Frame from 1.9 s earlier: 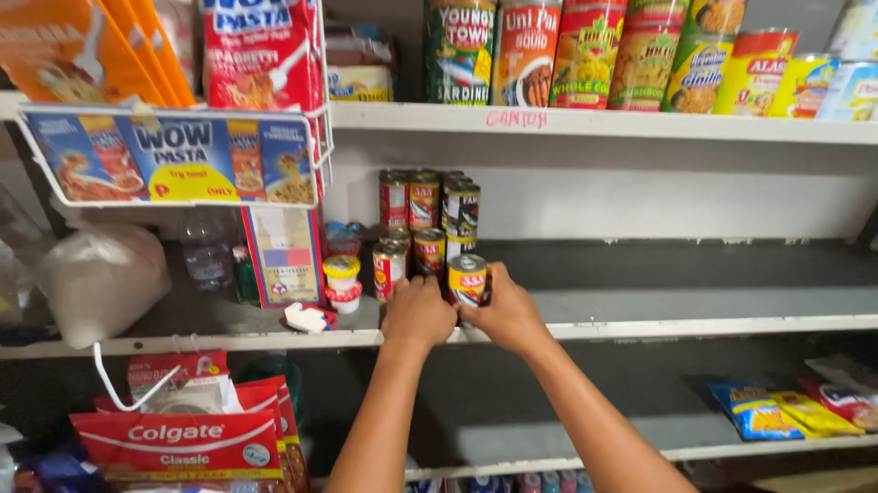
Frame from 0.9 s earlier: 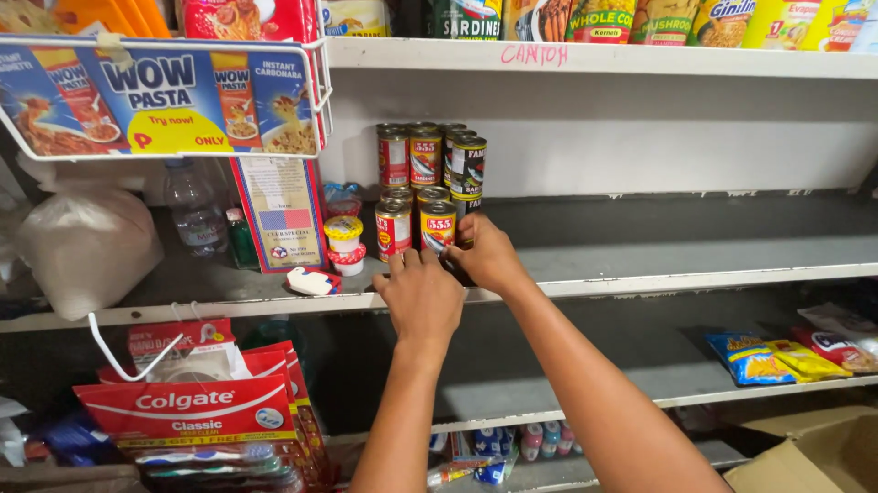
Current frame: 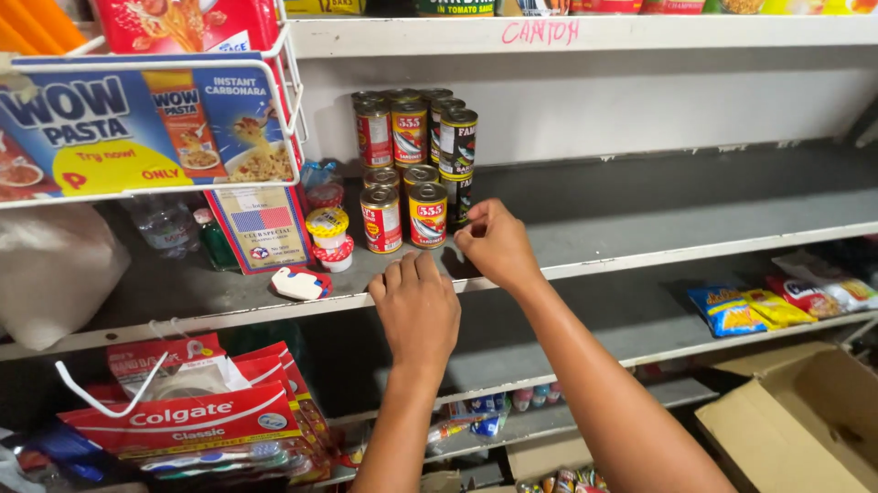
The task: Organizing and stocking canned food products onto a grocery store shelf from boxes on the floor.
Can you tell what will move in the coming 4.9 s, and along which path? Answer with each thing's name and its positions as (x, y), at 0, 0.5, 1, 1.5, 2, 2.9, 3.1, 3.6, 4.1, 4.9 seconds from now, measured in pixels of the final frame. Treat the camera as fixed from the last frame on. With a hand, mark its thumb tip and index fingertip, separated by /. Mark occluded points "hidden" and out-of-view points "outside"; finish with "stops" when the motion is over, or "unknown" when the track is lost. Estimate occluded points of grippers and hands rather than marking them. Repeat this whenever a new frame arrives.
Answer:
left hand: (441, 279)/(428, 270) (466, 273)/(426, 260) (455, 292)/(440, 269) (503, 446)/(485, 451) outside outside outside outside outside outside
right hand: (458, 236)/(474, 220) (476, 237)/(482, 228) (581, 476)/(576, 480) outside outside outside outside outside outside outside

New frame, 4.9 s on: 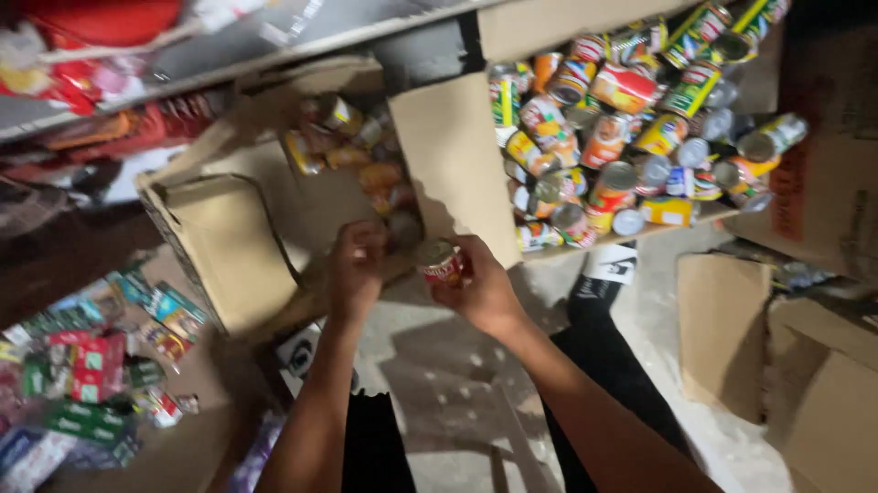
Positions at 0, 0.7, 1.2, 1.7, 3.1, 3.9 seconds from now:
red Family's sardine can: (440, 266) (406, 271) (415, 262) (406, 260) hidden hidden
red and yellow Family's sardine can: (318, 137) (310, 124) (302, 128) (299, 217) hidden hidden
left hand: (380, 244)/(373, 229) (331, 174)/(338, 142) (331, 171)/(317, 140) (311, 227)/(294, 215) unknown
right hand: (435, 289)/(450, 244) (398, 285)/(411, 248) (413, 268)/(423, 240) (402, 264)/(411, 242) unknown

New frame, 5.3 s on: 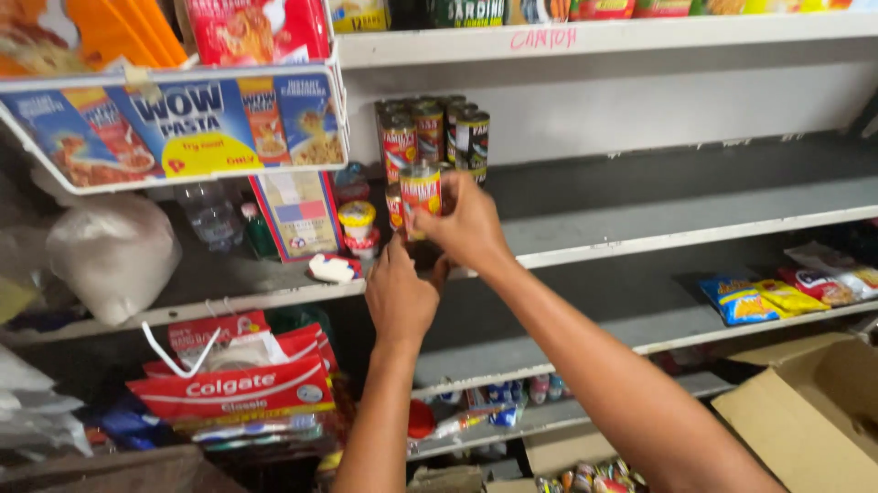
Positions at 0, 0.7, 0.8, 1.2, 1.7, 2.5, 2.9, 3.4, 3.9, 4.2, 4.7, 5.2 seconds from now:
red and yellow Family's sardine can: (421, 199) (405, 167) (402, 167) (409, 160) (408, 172) stops
left hand: (446, 259)/(407, 232) (448, 253)/(403, 229) (446, 251)/(399, 225) (436, 253)/(408, 231) (427, 271)/(404, 231) outside outside outside outside outside outside outside
right hand: (412, 217)/(435, 189) (400, 179)/(432, 155) (399, 180)/(431, 153) (407, 178)/(436, 154) (425, 204)/(448, 173) outside outside outside outside outside outside outside

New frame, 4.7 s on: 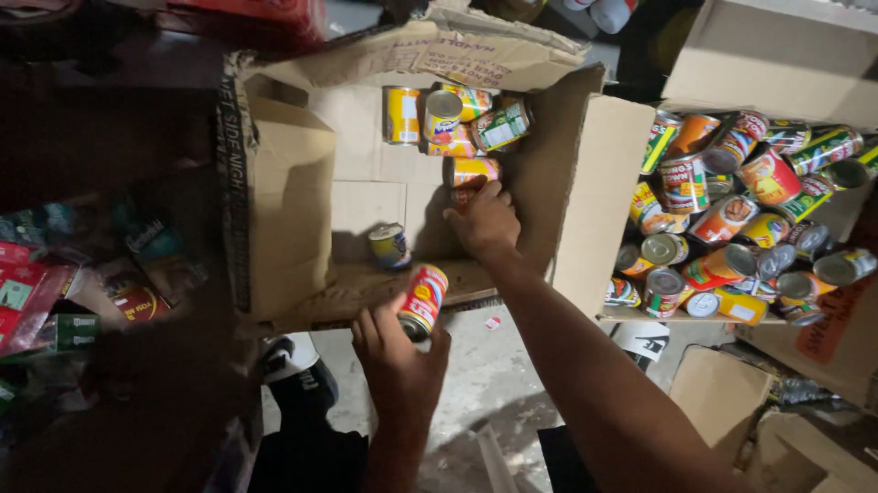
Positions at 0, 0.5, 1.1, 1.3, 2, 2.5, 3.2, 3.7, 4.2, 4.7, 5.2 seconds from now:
red Family's can with yellow emblem: (421, 301) (410, 330) (587, 492) outside hidden hidden hidden hidden hidden hidden hidden
yellow and red pull-tab can: (468, 196) (458, 198) outside outside hidden hidden hidden hidden hidden hidden hidden
left hand: (433, 324)/(400, 295) (428, 348)/(396, 302) unknown
right hand: (447, 211)/(491, 189) (451, 214)/(488, 184) outside outside unknown

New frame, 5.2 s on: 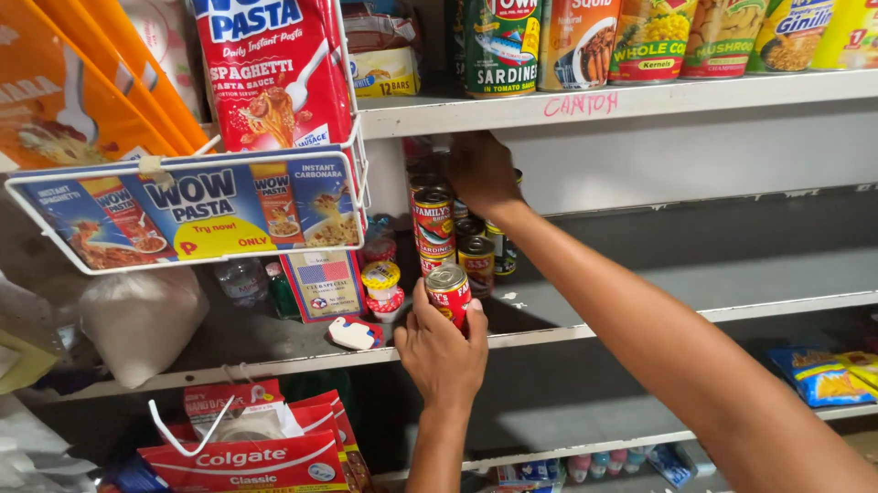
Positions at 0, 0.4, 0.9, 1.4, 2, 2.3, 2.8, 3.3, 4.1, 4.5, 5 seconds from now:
red Family's can with yellow emblem: (447, 296) (468, 291) (493, 253) (448, 158) (427, 162) (455, 167) (454, 169) (452, 168) (460, 158) (464, 192) (462, 202)
left hand: (476, 307)/(418, 279) (491, 308)/(446, 261) (484, 299)/(447, 263) (463, 308)/(460, 305) (465, 313)/(463, 316) (462, 313)/(463, 315) (465, 317)/(463, 317) (463, 318)/(461, 321) stops
right hand: (445, 161)/(456, 146) (483, 306)/(477, 262) (501, 255)/(495, 215) (449, 143)/(456, 118) (421, 133)/(427, 119) (424, 128)/(429, 113) (428, 129)/(432, 113) (444, 124)/(447, 108) (479, 142)/(484, 130) (463, 185)/(475, 172) (454, 192)/(468, 183)

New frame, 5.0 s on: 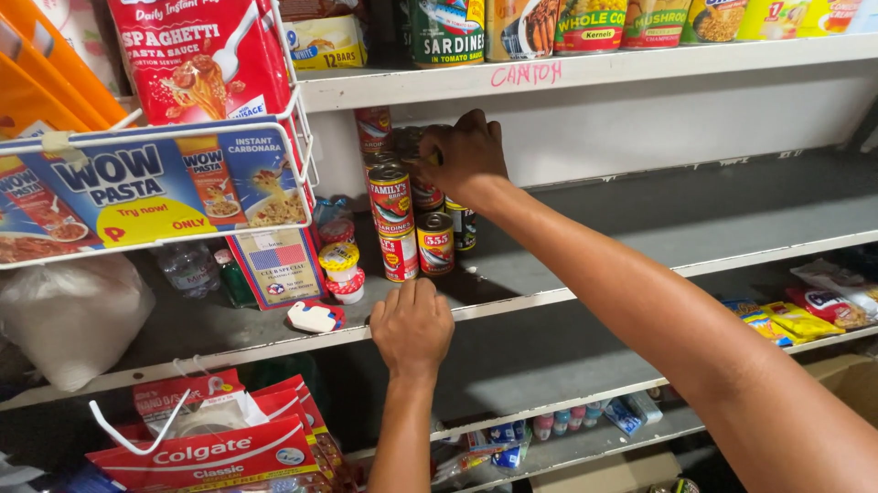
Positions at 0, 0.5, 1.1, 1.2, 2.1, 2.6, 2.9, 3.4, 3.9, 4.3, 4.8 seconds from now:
left hand: (429, 292)/(428, 298) (432, 293)/(428, 297) (435, 315)/(432, 312) (437, 319)/(437, 309) outside outside outside outside outside outside outside
right hand: (415, 168)/(429, 158) (423, 166)/(424, 163) (576, 421)/(569, 415) outside outside outside outside outside outside outside outside

